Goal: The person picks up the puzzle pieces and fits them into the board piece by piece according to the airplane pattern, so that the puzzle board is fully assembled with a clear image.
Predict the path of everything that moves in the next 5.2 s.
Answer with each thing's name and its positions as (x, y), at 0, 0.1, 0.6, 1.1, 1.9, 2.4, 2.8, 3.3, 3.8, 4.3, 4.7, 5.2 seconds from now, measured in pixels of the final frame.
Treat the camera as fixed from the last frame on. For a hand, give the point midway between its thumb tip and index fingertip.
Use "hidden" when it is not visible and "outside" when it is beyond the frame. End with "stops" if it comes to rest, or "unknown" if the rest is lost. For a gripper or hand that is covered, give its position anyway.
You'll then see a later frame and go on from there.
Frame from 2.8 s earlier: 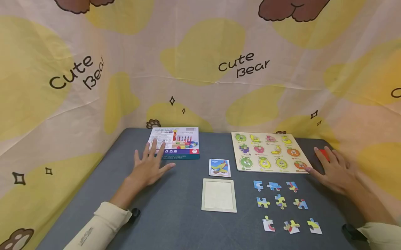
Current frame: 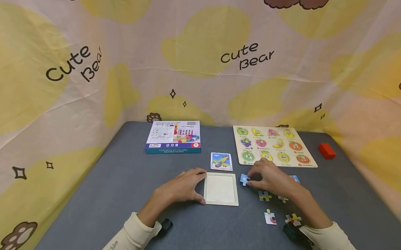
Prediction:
blue sky corner puzzle piece: (244, 179) (240, 179) (221, 180) (211, 180) stops
blue sky edge puzzle piece: (276, 180) (276, 180) (276, 180) (276, 180) (276, 180) (276, 180) (276, 180) (276, 180) (276, 181) (276, 181) (276, 180) (265, 178)
right hand: (245, 183) (241, 183) (222, 182) (213, 183) (212, 180) (218, 179) (240, 181) (265, 181) (274, 183) (275, 184) (275, 184) (264, 182)

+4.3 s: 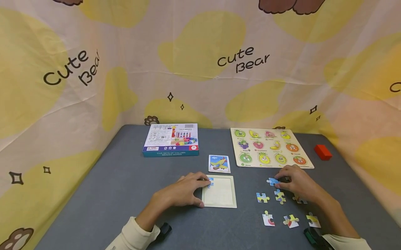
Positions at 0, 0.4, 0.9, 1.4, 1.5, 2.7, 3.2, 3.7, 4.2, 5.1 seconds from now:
blue sky edge puzzle piece: (273, 182) (273, 182) (262, 179) (241, 179) (239, 178) (216, 182) (216, 181) (216, 181) (216, 181) (219, 181)
right hand: (272, 185) (273, 185) (262, 183) (240, 182) (238, 182) (217, 183) (217, 183) (216, 183) (216, 184) (224, 181)

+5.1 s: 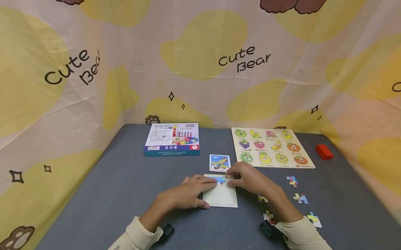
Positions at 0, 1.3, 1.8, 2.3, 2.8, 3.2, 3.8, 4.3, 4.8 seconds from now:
puzzle piece with red airplane tail: (292, 181) (292, 181) (293, 181) (292, 181) (292, 181) (286, 180) (261, 180) (243, 180) (232, 182)
right hand: (225, 180) (287, 180) (292, 181) (291, 182) (291, 184) (284, 183) (260, 183) (242, 182) (231, 184)

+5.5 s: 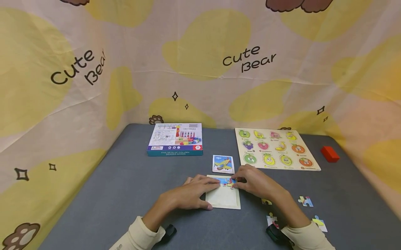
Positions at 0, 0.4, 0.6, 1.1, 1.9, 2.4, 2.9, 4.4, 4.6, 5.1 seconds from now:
blue and yellow edge puzzle piece: (266, 201) (266, 201) (266, 201) (266, 201) (266, 201) (266, 201) (267, 200) (232, 193) (224, 193) (214, 192)
right hand: (230, 184) (230, 185) (229, 185) (230, 186) (229, 185) (247, 188) (266, 201) (233, 196) (226, 195) (215, 194)

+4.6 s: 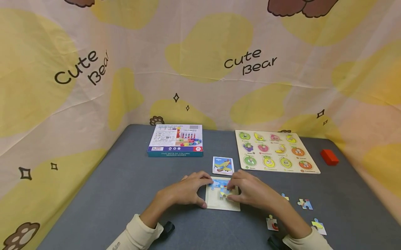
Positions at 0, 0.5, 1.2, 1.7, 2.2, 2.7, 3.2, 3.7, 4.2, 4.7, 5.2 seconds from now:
blue and yellow edge puzzle piece: (224, 194) (214, 193) stops
right hand: (226, 196) (215, 195) (212, 195) (213, 194) (213, 192) (214, 192) (240, 189) (268, 198) (281, 202) (283, 202) (284, 205)

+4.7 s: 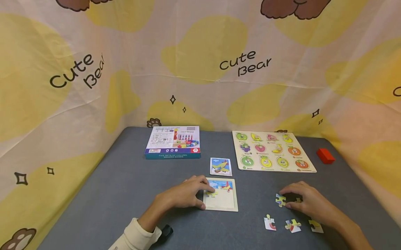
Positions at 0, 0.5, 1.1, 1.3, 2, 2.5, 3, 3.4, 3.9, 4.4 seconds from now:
yellow airplane body puzzle piece: (281, 200) (281, 199) (279, 197) (273, 195) (239, 193) (224, 194) (220, 194) stops
right hand: (280, 201) (281, 205) (279, 202) (273, 200) (241, 196) (226, 195) (222, 195) (220, 194) stops

